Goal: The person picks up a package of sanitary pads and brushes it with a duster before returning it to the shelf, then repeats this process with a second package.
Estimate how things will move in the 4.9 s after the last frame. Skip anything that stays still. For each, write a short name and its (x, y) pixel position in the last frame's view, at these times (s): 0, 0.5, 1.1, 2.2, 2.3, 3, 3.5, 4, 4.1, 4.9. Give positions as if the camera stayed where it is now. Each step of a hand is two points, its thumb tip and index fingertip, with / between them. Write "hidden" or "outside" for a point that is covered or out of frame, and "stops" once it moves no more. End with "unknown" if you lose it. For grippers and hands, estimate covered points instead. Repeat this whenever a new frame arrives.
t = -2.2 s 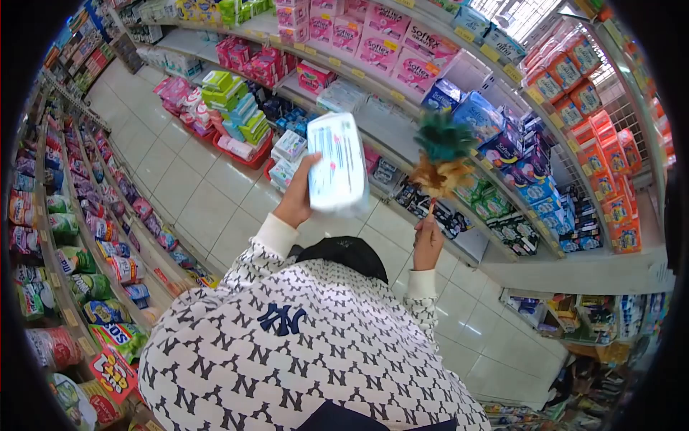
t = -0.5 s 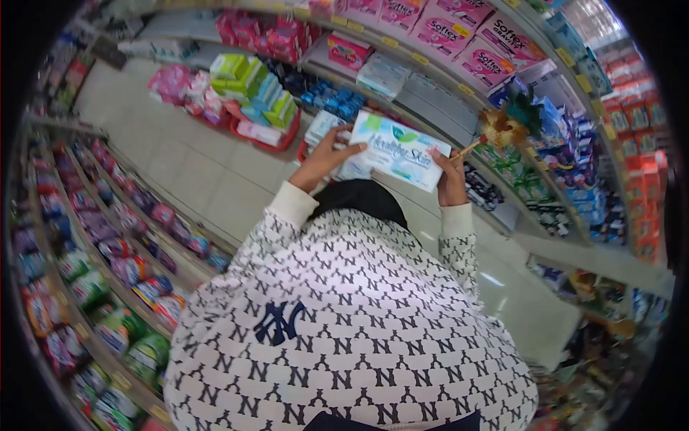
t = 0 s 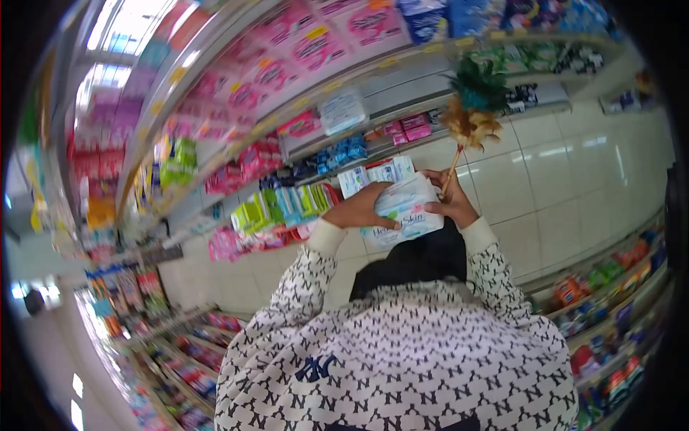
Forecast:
green and brown feather duster: (472, 113) (402, 232) (402, 233) (405, 235) (405, 235) (403, 236) (401, 240) (340, 209) (326, 202) (312, 273)
white and blue sanitary pad package: (404, 210) (339, 128) (313, 79) (313, 92) (308, 90) (308, 90) (308, 90) hidden hidden hidden
white and purple sanitary pad package: (353, 181) (353, 181) (353, 181) (353, 181) (353, 181) (353, 181) (335, 190) (333, 226) (342, 223) (332, 218)
left hand: (397, 229)/(391, 184) (339, 143)/(328, 120) (311, 90)/(310, 73) (337, 89)/(338, 79) (333, 86)/(331, 78) (353, 119)/(354, 113) (340, 202)/(341, 177) (329, 235)/(306, 222) (317, 240)/(299, 226) (303, 289)/(289, 265)
right hand: (425, 206)/(438, 178) (399, 266)/(411, 259) (396, 260)/(404, 260) (398, 261)/(406, 262) (397, 261)/(404, 262) (397, 261)/(403, 263) (396, 265)/(402, 267) (322, 261)/(341, 235) (321, 255)/(335, 239) (343, 299)/(356, 300)

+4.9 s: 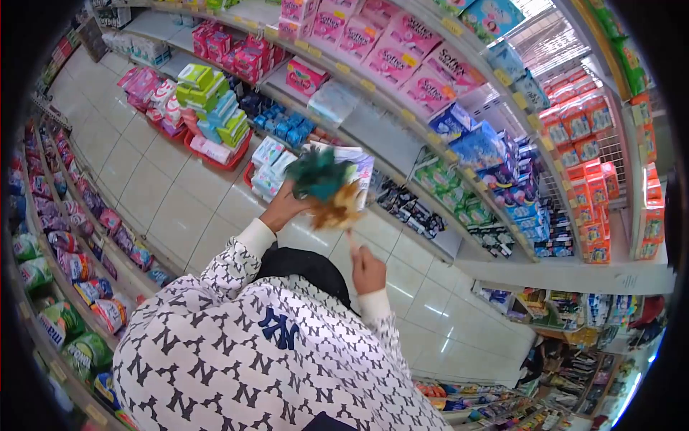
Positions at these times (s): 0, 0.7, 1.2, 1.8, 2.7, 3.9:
green and brown feather duster: (331, 196) (402, 156) (297, 160) (358, 121) (366, 110) (325, 97)
white and purple sanitary pad package: (347, 172) (324, 197) (294, 131) (289, 140) (281, 116) (275, 136)
left hand: (318, 203)/(308, 165) (311, 234)/(290, 171) (274, 164)/(270, 120) (268, 157)/(276, 116) (271, 147)/(245, 97) (257, 175)/(250, 105)
right hand: (360, 248)/(361, 260) (374, 209)/(359, 205) (333, 204)/(337, 214) (335, 146)/(315, 159) (314, 125)/(312, 129) (297, 144)/(312, 147)

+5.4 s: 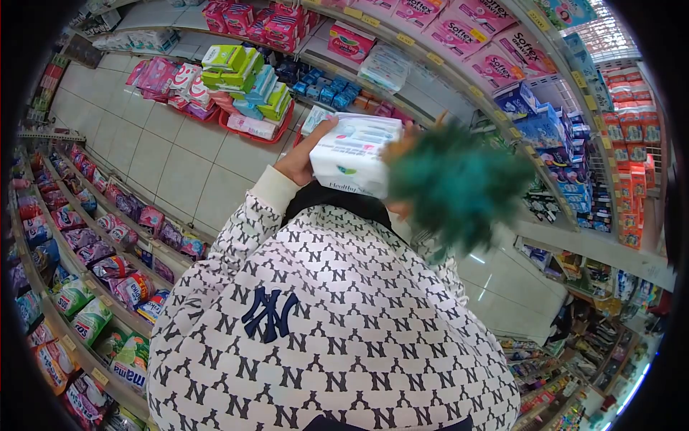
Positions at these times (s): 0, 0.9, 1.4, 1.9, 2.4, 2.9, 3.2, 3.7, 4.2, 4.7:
green and brown feather duster: (452, 183) (414, 192) (367, 218) (375, 214) (376, 216) (375, 218) stops
white and purple sanitary pad package: (356, 154) (395, 132) (425, 77) (435, 78) (434, 76) (431, 73) (432, 75) (426, 75) hidden hidden
left hand: (329, 118)/(354, 134) (404, 130)/(392, 106) (434, 93)/(435, 72) (432, 90)/(451, 86) (433, 91)/(451, 82) (430, 90)/(442, 75) (431, 88)/(446, 77) (366, 147)/(372, 136) (352, 154)/(369, 134) (354, 147)/(367, 123)
right hand: (368, 188)/(392, 140) (375, 215)/(394, 223) (355, 252)/(374, 249) (367, 247)/(384, 245) (369, 248)/(384, 246) (369, 249)/(382, 247) (369, 251)/(383, 248) (367, 250)/(381, 248) (365, 253)/(380, 250) (362, 251)/(377, 249)

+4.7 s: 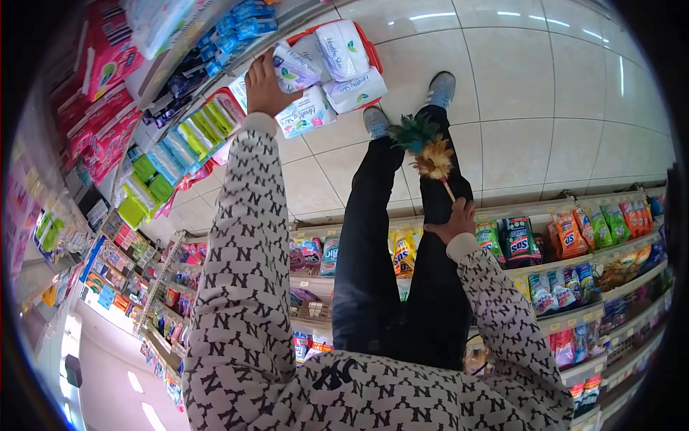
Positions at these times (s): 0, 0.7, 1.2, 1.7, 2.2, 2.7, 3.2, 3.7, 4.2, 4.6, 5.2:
green and brown feather duster: (428, 154) hidden hidden hidden (94, 389) (108, 313) (114, 343) (80, 393) hidden (101, 344) (196, 382)
white and purple sanitary pad package: (294, 67) (222, 336) (195, 391) (188, 352) (154, 314) (155, 319) (160, 318) (175, 334) (194, 344) (182, 328) (206, 347)
left hand: (301, 89)/(268, 49) (166, 380)/(181, 342) outside/(137, 406) (167, 403)/(152, 360) (167, 386)/(143, 338) (181, 390)/(141, 342) (173, 373)/(154, 349) (185, 386)/(165, 363) (174, 395)/(157, 358) (165, 377)/(149, 346) (189, 402)/(164, 357)
right hand: (432, 227)/(457, 206) outside outside/(159, 417) (163, 427)/(152, 396) outside/(226, 424) (229, 388)/(246, 372) (214, 412)/(241, 403) (190, 422)/(191, 396) outside (237, 401)/(271, 391) outside

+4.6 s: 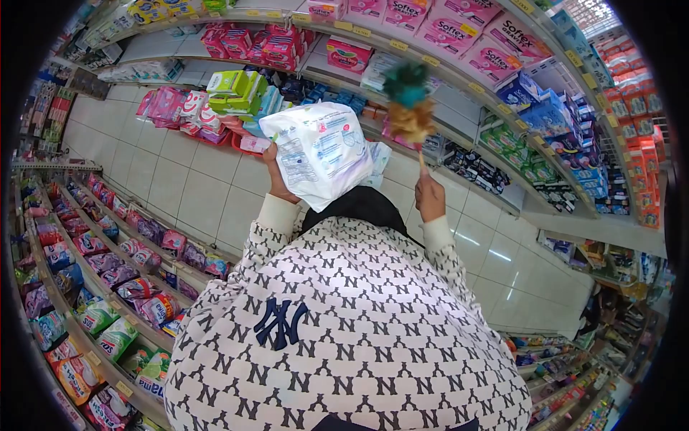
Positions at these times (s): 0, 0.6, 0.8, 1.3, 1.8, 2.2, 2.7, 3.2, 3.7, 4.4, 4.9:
green and brown feather duster: (410, 111) (352, 167) (394, 111) (376, 120) (411, 106) (469, 140) (458, 107) (470, 120) (478, 125) (484, 134) (470, 117)
white and purple sanitary pad package: (319, 152) (326, 175) (324, 159) (326, 123) (344, 120) (404, 138) (396, 168) (381, 174) (391, 171) (393, 171) (375, 152)
left hand: (267, 141)/(301, 122) (310, 169)/(322, 138) (297, 179)/(316, 137) (302, 113)/(337, 108) (308, 113)/(342, 108) (380, 150)/(355, 113) (380, 186)/(395, 134) (341, 126)/(372, 140) (363, 136)/(363, 138) (365, 140)/(367, 132) (351, 137)/(363, 135)
right hand: (419, 176)/(415, 192) (415, 192)/(417, 201) (430, 167)/(429, 176) (411, 183)/(411, 190) (418, 163)/(415, 176) (438, 156)/(419, 142) (444, 161)/(417, 152) (413, 174)/(414, 159) (416, 170)/(419, 155) (425, 172)/(424, 158) (406, 174)/(418, 172)

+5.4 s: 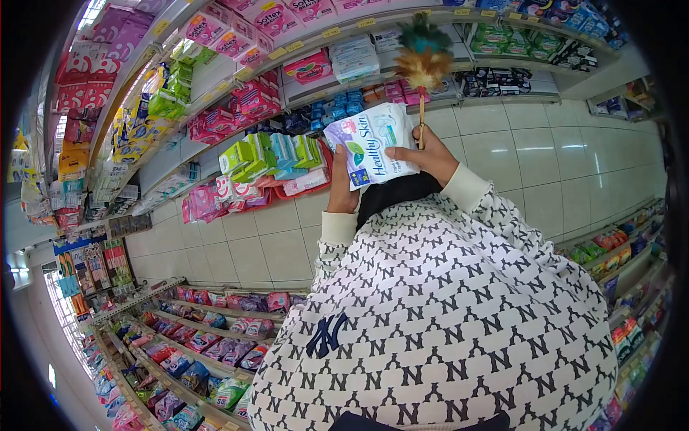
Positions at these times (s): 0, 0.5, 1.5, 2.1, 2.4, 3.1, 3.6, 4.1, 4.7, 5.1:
green and brown feather duster: (424, 62) (415, 67) (487, 131) (476, 182) stops
white and purple sanitary pad package: (374, 145) (379, 148) (447, 110) (408, 45) (419, 45) (407, 44) (409, 44) (417, 45) stops
left hand: (340, 144)/(356, 134) (361, 154)/(359, 140) (437, 104)/(433, 101) (395, 33)/(399, 31) (422, 62)/(421, 57) (414, 63)/(410, 59) (412, 63)/(410, 52) (420, 64)/(417, 45) (421, 47)/(407, 27) (413, 43)/(406, 32)
right hand: (391, 151)/(405, 132) (399, 150)/(407, 139) (462, 153)/(461, 152) (460, 200)/(462, 205) stops

